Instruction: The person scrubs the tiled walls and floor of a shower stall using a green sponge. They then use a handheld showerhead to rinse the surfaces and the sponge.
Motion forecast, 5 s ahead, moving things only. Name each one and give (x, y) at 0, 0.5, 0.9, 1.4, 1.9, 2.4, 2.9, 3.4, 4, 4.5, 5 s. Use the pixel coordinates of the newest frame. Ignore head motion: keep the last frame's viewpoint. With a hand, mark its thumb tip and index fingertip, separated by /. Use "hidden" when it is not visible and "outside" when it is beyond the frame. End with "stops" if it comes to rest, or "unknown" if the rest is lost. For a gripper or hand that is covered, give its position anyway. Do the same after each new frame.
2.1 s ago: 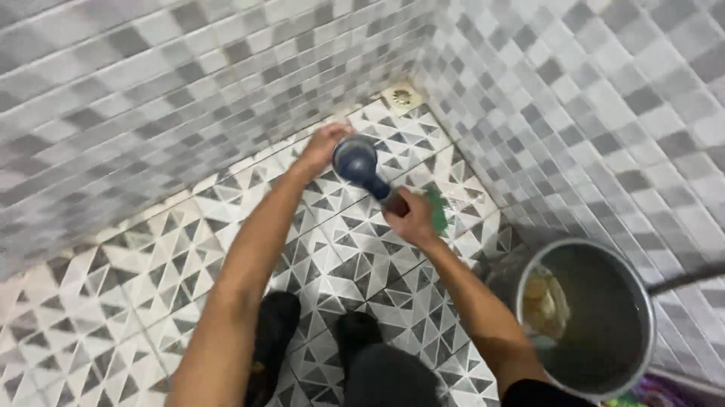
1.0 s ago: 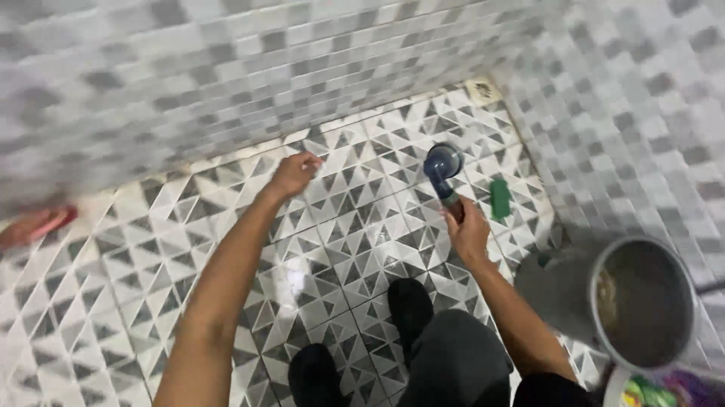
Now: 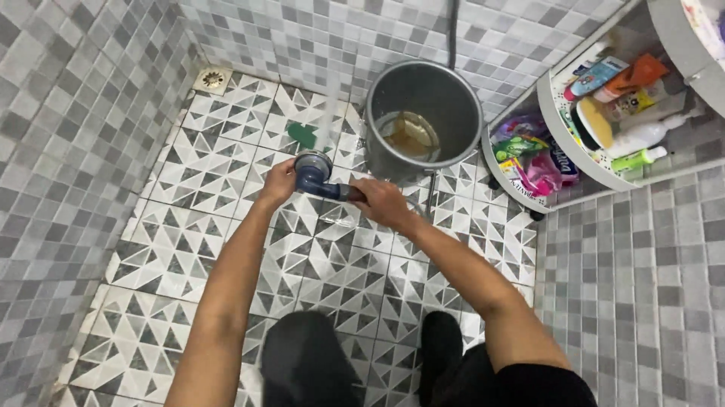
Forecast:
dark blue handheld showerhead: (317, 181) (359, 187) (361, 191) (348, 221) (356, 307) (349, 362) (347, 366) (374, 315) (338, 360) outside outside
left hand: (299, 165)/(306, 163) (333, 192)/(336, 191) (307, 224)/(308, 222) (316, 215)/(322, 213) (331, 243)/(333, 246) (316, 345)/(319, 327) (320, 390)/(316, 363) (350, 371)/(345, 346) outside/(248, 394) outside outside
right hand: (352, 202)/(351, 185) (381, 214)/(383, 199) (383, 220)/(385, 204) (380, 234)/(378, 222) (398, 293)/(390, 285) (398, 337)/(397, 343) (390, 370)/(384, 365) (407, 324)/(403, 323) (364, 356)/(363, 358) (313, 391)/(299, 405) outside

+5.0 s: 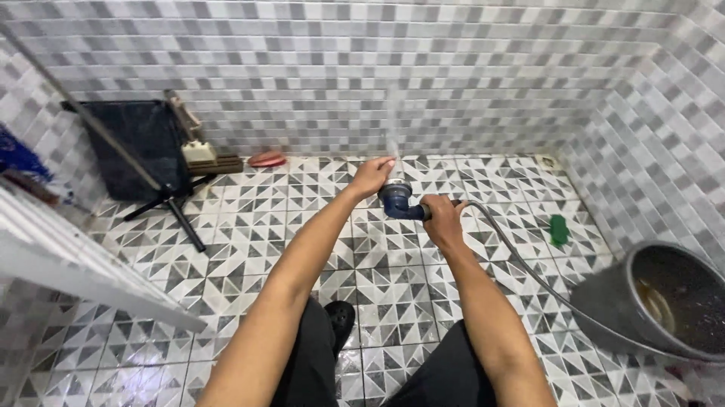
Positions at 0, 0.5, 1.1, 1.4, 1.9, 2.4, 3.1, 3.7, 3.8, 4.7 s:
dark blue handheld showerhead: (399, 203) (384, 201) (416, 197) (441, 213) (533, 251) (675, 314) (489, 245) (486, 223) (513, 220) (607, 245)
left hand: (393, 160)/(395, 157) (359, 169)/(369, 158) (383, 156)/(391, 154) (440, 159)/(443, 158) (501, 193)/(498, 208) (497, 230)/(492, 232) (486, 189)/(490, 191) (451, 178)/(449, 194) (452, 184)/(447, 194) (445, 181)/(447, 183)
right hand: (431, 211)/(420, 206) (411, 210)/(402, 205) (440, 208)/(431, 199) (470, 232)/(462, 216) (544, 279)/(546, 265) (629, 311)/(655, 324) (516, 270)/(512, 250) (503, 249)/(500, 231) (520, 245)/(521, 233) (578, 255)/(592, 257)

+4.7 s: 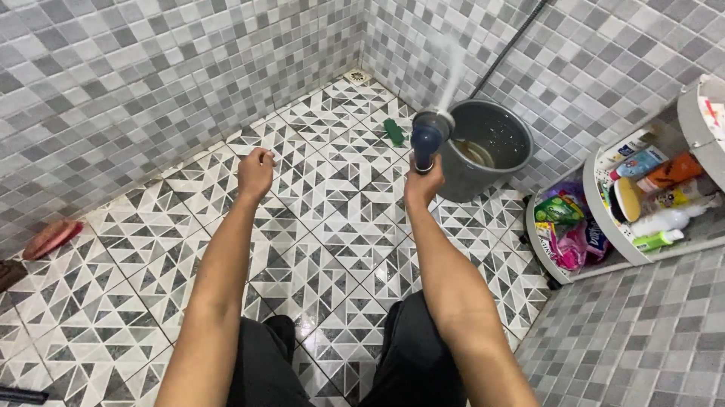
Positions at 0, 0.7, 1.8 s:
dark blue handheld showerhead: (427, 138) (416, 124) (375, 182)
left hand: (269, 154)/(273, 155) (274, 154)/(278, 155) (294, 159)/(303, 156)
right hand: (413, 158)/(423, 154) (410, 148)/(417, 143) (407, 195)/(396, 179)

